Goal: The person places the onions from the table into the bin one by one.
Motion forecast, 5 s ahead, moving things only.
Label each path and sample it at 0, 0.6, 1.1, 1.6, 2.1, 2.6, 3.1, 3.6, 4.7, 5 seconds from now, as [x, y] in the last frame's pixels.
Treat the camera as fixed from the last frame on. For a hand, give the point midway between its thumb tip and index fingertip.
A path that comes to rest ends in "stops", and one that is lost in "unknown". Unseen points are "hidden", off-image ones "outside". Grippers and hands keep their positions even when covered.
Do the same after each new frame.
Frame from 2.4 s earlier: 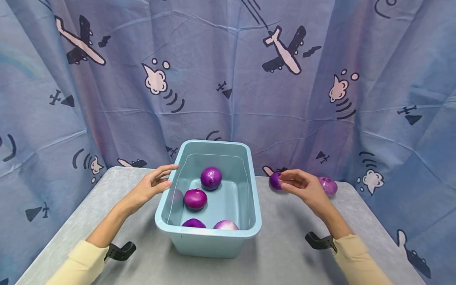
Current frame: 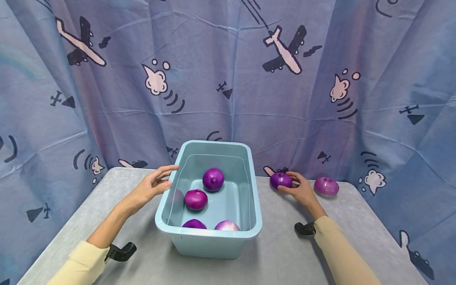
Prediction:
dark purple onion: [281, 181] [279, 181] [282, 182] [285, 184] [285, 183] [286, 180] [284, 178] [279, 175] [247, 170] [244, 172]
right hand: [290, 180] [287, 179] [290, 181] [294, 182] [295, 182] [296, 179] [296, 177] [292, 173] [260, 170] [257, 171]

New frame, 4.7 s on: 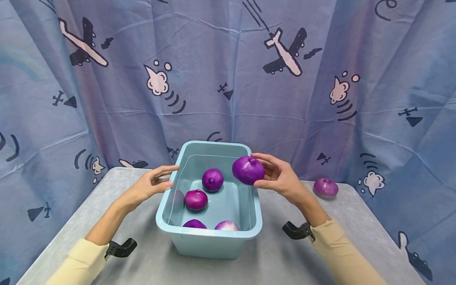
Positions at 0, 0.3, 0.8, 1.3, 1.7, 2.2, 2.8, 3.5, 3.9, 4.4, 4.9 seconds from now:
dark purple onion: [248, 170] [245, 173] [218, 210] stops
right hand: [260, 170] [257, 172] [275, 175] [296, 184] [315, 189] [340, 195] [345, 193] [342, 186] [342, 186] [337, 184] [334, 184]

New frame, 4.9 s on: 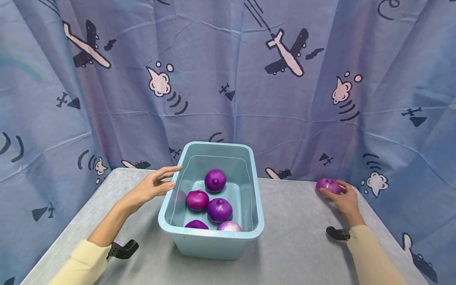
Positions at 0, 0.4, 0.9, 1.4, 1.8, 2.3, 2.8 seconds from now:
light purple onion: [328, 188] [327, 187] [322, 185] [318, 185] [311, 183] [299, 182] [287, 180]
right hand: [337, 185] [337, 184] [332, 182] [329, 181] [322, 180] [309, 179] [297, 176]

